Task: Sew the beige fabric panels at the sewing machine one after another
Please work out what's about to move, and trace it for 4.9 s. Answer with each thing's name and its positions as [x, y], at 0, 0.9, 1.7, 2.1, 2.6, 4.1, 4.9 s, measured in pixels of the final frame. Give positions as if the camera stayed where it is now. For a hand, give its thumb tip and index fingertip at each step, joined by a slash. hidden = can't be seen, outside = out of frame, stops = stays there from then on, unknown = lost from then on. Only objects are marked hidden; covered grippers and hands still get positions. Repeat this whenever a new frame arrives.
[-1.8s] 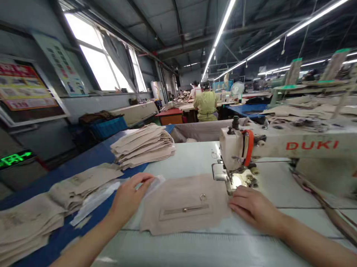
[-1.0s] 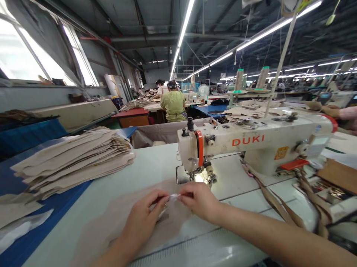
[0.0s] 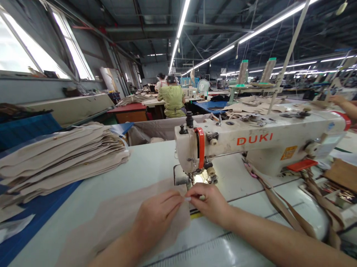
beige fabric panel with zipper: [127, 224] [126, 222] [128, 222] [129, 218] [129, 219] [143, 205] [145, 200]
white label strip: [185, 199] [185, 208] [186, 204] [186, 205] [186, 204] [174, 188] [175, 185]
left hand: [178, 202]/[182, 205] [178, 206]/[186, 210] [178, 204]/[186, 206] [177, 205]/[186, 205] [178, 205]/[186, 206] [186, 198]/[194, 188] [188, 194]/[194, 187]
right hand: [189, 196]/[184, 199] [187, 232]/[184, 233] [188, 234]/[193, 236] [190, 230]/[193, 233] [193, 209]/[193, 215] [197, 195]/[197, 196] [197, 191]/[198, 194]

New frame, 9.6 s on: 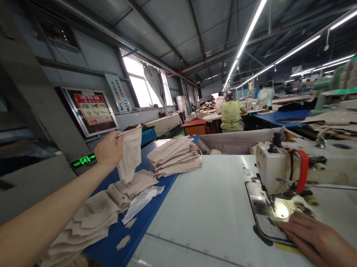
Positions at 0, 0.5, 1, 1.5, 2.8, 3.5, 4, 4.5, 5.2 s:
beige fabric panel with zipper: [129, 154] [206, 220] [218, 221] [225, 215] [227, 211] [221, 211] [222, 207] stops
white label strip: hidden hidden hidden hidden [274, 216] [275, 225] [277, 226] [265, 219] [252, 210]
left hand: [121, 135]/[120, 134] [253, 236]/[246, 250] [247, 228]/[250, 215] [265, 244]/[263, 197] [271, 217]/[275, 220] [267, 219]/[275, 227] [265, 218]/[275, 228] [264, 222]/[274, 225] [263, 227]/[272, 219]
right hand: [286, 234]/[276, 227] [285, 224]/[284, 231] [282, 239]/[281, 240] [286, 237]/[277, 237] [282, 220]/[275, 219] outside/[278, 256] outside/[278, 255] [290, 261]/[282, 253] [279, 230]/[275, 227]

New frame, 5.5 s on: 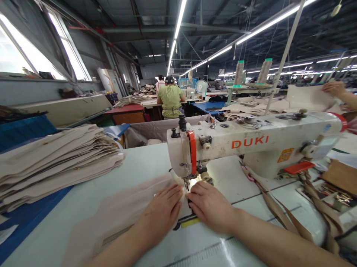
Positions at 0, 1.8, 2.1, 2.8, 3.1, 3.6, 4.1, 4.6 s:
beige fabric panel with zipper: [127, 218] [126, 221] [130, 219] [133, 211] [135, 212] [133, 211] [135, 208] [132, 213]
white label strip: [167, 194] [158, 201] [160, 200] [162, 194] stops
left hand: [179, 202]/[185, 192] [178, 212]/[187, 199] [180, 210]/[190, 199] [182, 203]/[190, 194] stops

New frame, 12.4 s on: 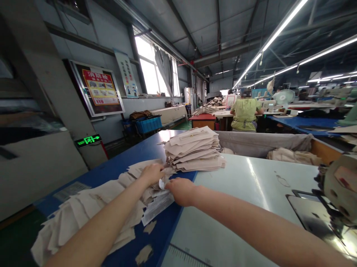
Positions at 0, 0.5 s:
right hand: [166, 199]/[166, 190] [158, 212]/[164, 193]

